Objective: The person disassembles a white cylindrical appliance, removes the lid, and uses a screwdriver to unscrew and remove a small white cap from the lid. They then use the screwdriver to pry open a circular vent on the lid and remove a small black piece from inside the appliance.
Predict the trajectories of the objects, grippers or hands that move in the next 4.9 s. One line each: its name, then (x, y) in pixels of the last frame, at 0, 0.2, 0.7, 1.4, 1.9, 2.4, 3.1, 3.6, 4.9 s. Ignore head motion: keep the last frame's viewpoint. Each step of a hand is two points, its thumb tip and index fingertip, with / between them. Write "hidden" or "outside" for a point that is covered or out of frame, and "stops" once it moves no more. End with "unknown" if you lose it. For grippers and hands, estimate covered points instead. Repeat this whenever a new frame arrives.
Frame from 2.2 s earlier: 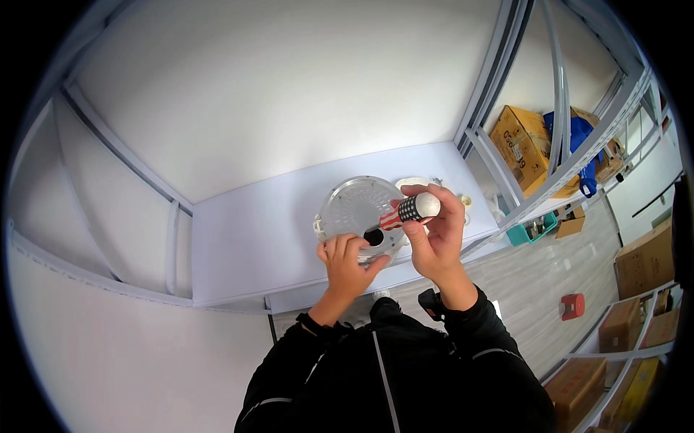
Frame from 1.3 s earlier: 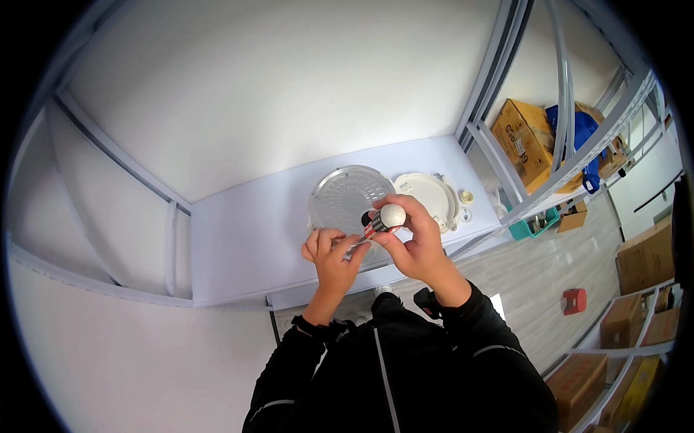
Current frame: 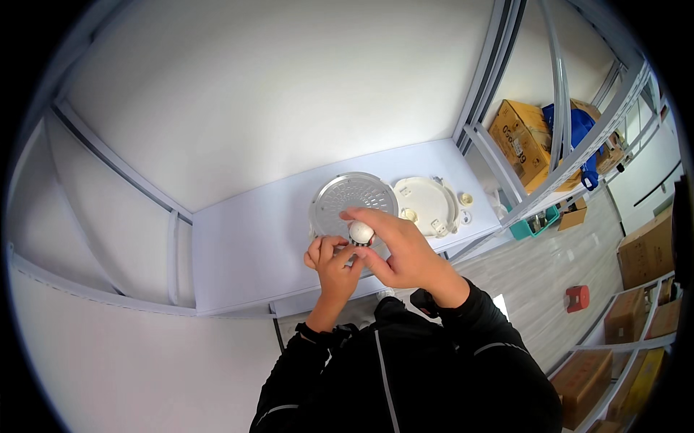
screwdriver with stars-and-stripes handle: (360, 236) (363, 224) (362, 225) (368, 225) (369, 224) (368, 223) (369, 218) (362, 215) (363, 216)
right hand: (359, 249)/(351, 207) (359, 239)/(351, 198) (361, 230)/(351, 202) (366, 233)/(359, 202) (368, 227)/(360, 200) (372, 223)/(361, 198) (365, 223)/(356, 193) (354, 231)/(349, 195) (367, 225)/(352, 190)

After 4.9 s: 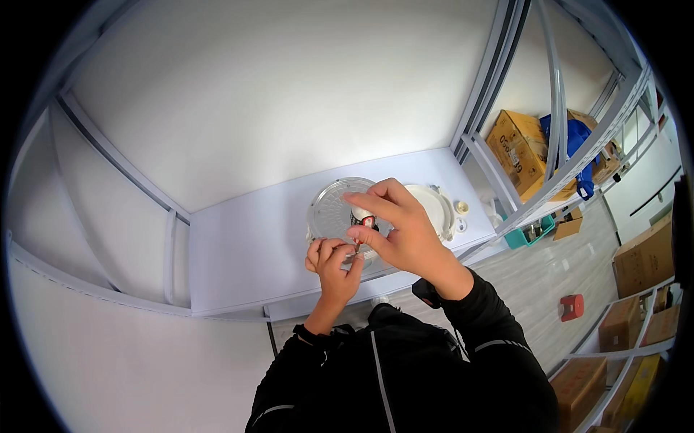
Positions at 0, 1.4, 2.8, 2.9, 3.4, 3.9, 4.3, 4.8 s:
screwdriver with stars-and-stripes handle: (362, 220) (423, 205) (364, 238) (354, 253) (297, 279) stops
round silver metal inner lid: (345, 215) (345, 215) (314, 234) (302, 242) (255, 264) (264, 262) (267, 262) (258, 264)
left hand: (361, 256)/(354, 252) (352, 254)/(341, 235) (321, 282)/(267, 249) (311, 293)/(255, 263) (269, 307)/(222, 281) (270, 298)/(239, 271) (274, 297)/(245, 270) (294, 277)/(281, 243)
right hand: (365, 229)/(352, 195) (406, 205)/(410, 188) (350, 245)/(354, 212) (340, 262)/(342, 218) (288, 289)/(299, 246) (290, 285)/(299, 253) (292, 283)/(302, 252) (302, 288)/(283, 250)

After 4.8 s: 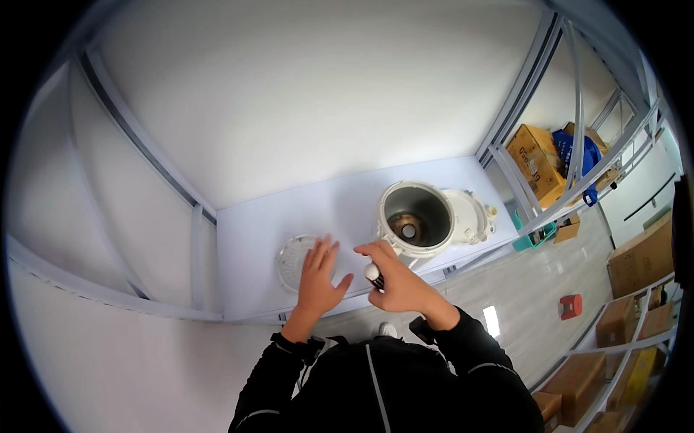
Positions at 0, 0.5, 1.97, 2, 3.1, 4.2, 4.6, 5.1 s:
screwdriver with stars-and-stripes handle: (375, 277) (485, 251) (465, 258) (465, 257) (457, 258) (455, 258) (451, 263) (451, 262)
white cylindrical appliance body: (415, 221) (409, 221) (390, 209) stops
left hand: (350, 277)/(337, 243) (396, 255)/(388, 236) (419, 243)/(413, 222) (419, 243)/(413, 222) (419, 245)/(410, 219) (430, 247)/(420, 237) (433, 248)/(433, 257) (437, 249)/(435, 251)
right hand: (374, 287)/(356, 250) (478, 259)/(483, 233) (473, 269)/(471, 254) (472, 270)/(471, 254) (463, 272)/(464, 256) stops

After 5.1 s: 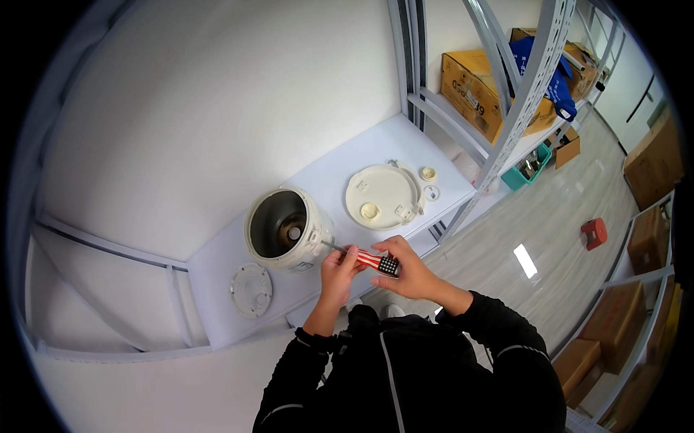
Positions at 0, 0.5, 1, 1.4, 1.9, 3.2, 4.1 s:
screwdriver with stars-and-stripes handle: (368, 259) (368, 256) (366, 257) (367, 256) (368, 254) (380, 249) (370, 250)
left hand: (352, 247)/(357, 247) (358, 250)/(361, 256) (364, 255)/(366, 253) (364, 253)/(365, 249) (361, 252)/(363, 243) (323, 239)/(333, 234) (323, 241)/(334, 235)
right hand: (375, 275)/(374, 253) (375, 270)/(376, 246) (376, 269)/(375, 252) (377, 267)/(376, 250) (378, 269)/(376, 247) (391, 263)/(387, 243) (381, 262)/(378, 246)

